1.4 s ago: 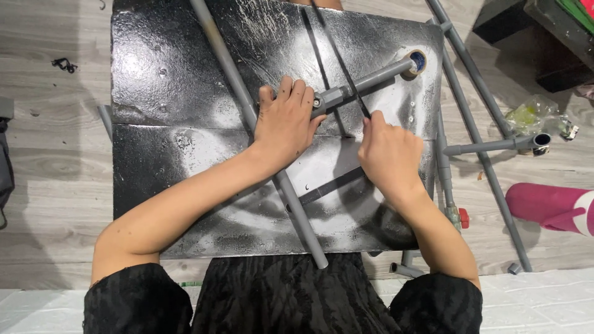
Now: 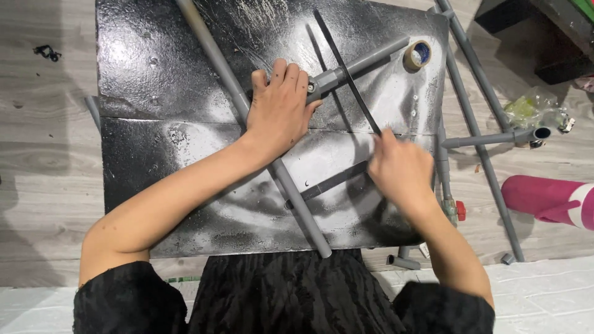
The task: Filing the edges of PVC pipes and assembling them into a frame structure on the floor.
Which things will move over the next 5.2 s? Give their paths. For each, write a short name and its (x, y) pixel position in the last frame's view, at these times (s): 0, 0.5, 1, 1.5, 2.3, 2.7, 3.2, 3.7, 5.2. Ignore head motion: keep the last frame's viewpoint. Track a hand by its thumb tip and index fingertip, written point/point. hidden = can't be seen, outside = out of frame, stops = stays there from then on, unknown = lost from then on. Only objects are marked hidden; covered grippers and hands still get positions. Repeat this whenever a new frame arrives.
black hacksaw blade: (348, 76) (355, 95) (357, 98) (351, 86) (339, 67) (356, 98) (343, 76) (330, 43) (348, 81)
right hand: (379, 138)/(388, 143) (388, 159)/(398, 162) (388, 162)/(400, 175) (382, 151)/(391, 160) (375, 146)/(379, 138) (391, 163)/(401, 169) (379, 141)/(387, 146) (360, 109)/(368, 116) (385, 147)/(390, 141)

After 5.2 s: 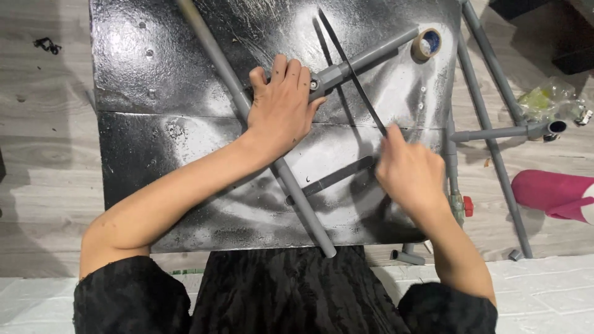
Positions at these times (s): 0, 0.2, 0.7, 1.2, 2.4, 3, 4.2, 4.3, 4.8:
black hacksaw blade: (353, 75) (333, 29) (328, 30) (345, 61) (339, 46) (334, 33) (331, 29) (343, 57) (340, 43)
right hand: (390, 144)/(395, 137) (363, 100)/(368, 89) (359, 101)/(365, 92) (376, 141)/(385, 134) (367, 111)/(374, 105) (361, 102)/(370, 87) (358, 98)/(366, 86) (373, 134)/(378, 122) (366, 111)/(372, 102)

